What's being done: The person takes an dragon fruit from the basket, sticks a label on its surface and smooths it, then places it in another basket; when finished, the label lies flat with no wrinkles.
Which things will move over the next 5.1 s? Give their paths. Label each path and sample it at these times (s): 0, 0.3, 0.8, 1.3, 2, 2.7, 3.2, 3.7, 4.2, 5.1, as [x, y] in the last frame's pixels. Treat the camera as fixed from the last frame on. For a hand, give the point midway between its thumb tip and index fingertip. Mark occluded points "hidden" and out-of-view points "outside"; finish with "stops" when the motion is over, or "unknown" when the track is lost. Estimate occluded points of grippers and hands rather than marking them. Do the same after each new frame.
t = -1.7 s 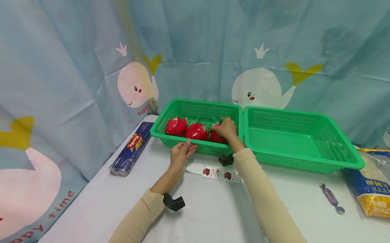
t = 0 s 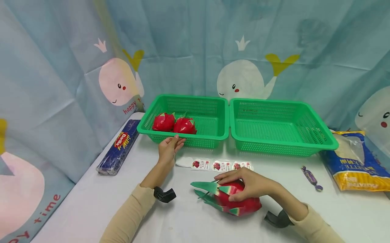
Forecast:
label backing strip: [214, 165] [214, 165] [212, 164] [213, 164] [227, 163] [227, 160] [222, 160] [231, 172] stops
dragon fruit sticker label: [200, 165] [200, 165] [200, 164] [203, 163] [219, 164] [224, 160] [230, 159] [236, 152] [235, 150] [250, 201]
dragon fruit sticker label: [222, 166] [222, 166] [220, 166] [223, 167] hidden hidden hidden [237, 174] stops
left hand: [175, 137] [175, 136] [192, 153] [197, 160] [210, 160] [215, 153] [212, 155] [206, 156] [229, 149] [237, 199]
right hand: [221, 193] [222, 196] [224, 161] [224, 165] [218, 160] [221, 157] [225, 155] [234, 145] [234, 149] [253, 194]

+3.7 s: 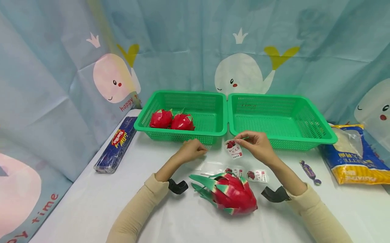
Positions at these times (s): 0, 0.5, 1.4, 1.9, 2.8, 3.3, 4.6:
dragon fruit sticker label: [234, 148] [233, 147] [249, 198] [249, 197] [247, 196] [242, 195] [239, 192]
left hand: [205, 153] [227, 146] [235, 196] [236, 195] [238, 198] [235, 199] [191, 142]
right hand: [232, 142] [233, 146] [252, 191] [248, 189] [255, 200] [249, 198] [222, 186]

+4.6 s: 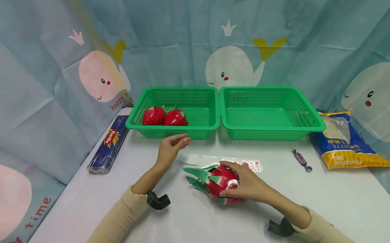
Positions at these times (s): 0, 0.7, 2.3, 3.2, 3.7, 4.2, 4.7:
red dragon fruit: [223, 184] [227, 177] [281, 118] stops
dragon fruit sticker label: [233, 184] [237, 179] [287, 120] stops
left hand: [184, 138] [161, 128] stops
right hand: [216, 179] [221, 170] [284, 107] [208, 98] [175, 111] [169, 111] [175, 107]

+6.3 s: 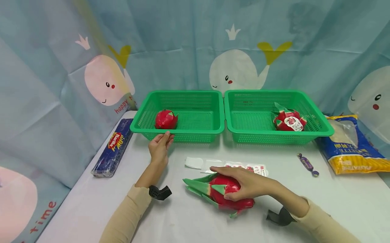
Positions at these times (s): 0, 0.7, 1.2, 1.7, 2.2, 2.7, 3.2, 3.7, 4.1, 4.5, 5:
label backing strip: [225, 166] [221, 166] [222, 165] [220, 158] [217, 157] [217, 156] [216, 162] stops
dragon fruit sticker label: [234, 166] [232, 168] [231, 167] [228, 160] [228, 158] [230, 155] [234, 145] [229, 148] [226, 147] [238, 170] [247, 189]
left hand: [164, 133] [193, 143] [208, 152] [211, 151] [211, 149] [208, 151] [208, 150] [221, 140] [218, 142] [224, 167] [232, 192]
right hand: [214, 186] [236, 165] [232, 164] [227, 154] [222, 152] [227, 149] [233, 138] [226, 139] [230, 147] [238, 166] [243, 181]

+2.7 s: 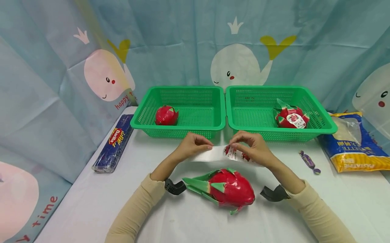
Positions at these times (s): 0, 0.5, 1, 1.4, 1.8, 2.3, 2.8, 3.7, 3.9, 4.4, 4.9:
label backing strip: [218, 154] [216, 159] [212, 160] stops
dragon fruit sticker label: [231, 153] [234, 143] [230, 146] [226, 145] [239, 168] [247, 187] [245, 186] [241, 185] [240, 185] [239, 187] [237, 187]
left hand: [209, 148] [208, 147] [222, 138] [218, 140] [224, 164] [232, 190] [235, 187] [234, 189] [233, 188] [232, 187] [228, 189]
right hand: [228, 147] [234, 136] [227, 137] [230, 144] [239, 164] [244, 179] [240, 176] [244, 175] [241, 183] [240, 181] [237, 176]

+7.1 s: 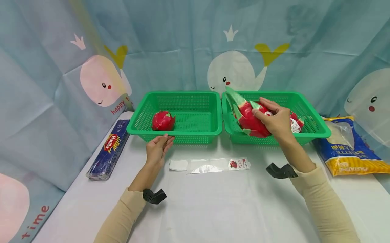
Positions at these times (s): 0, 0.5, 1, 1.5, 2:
dragon fruit sticker label: [268, 114] [266, 120] [265, 124] stops
right hand: [254, 104] [261, 103] [259, 112] [258, 109] unknown

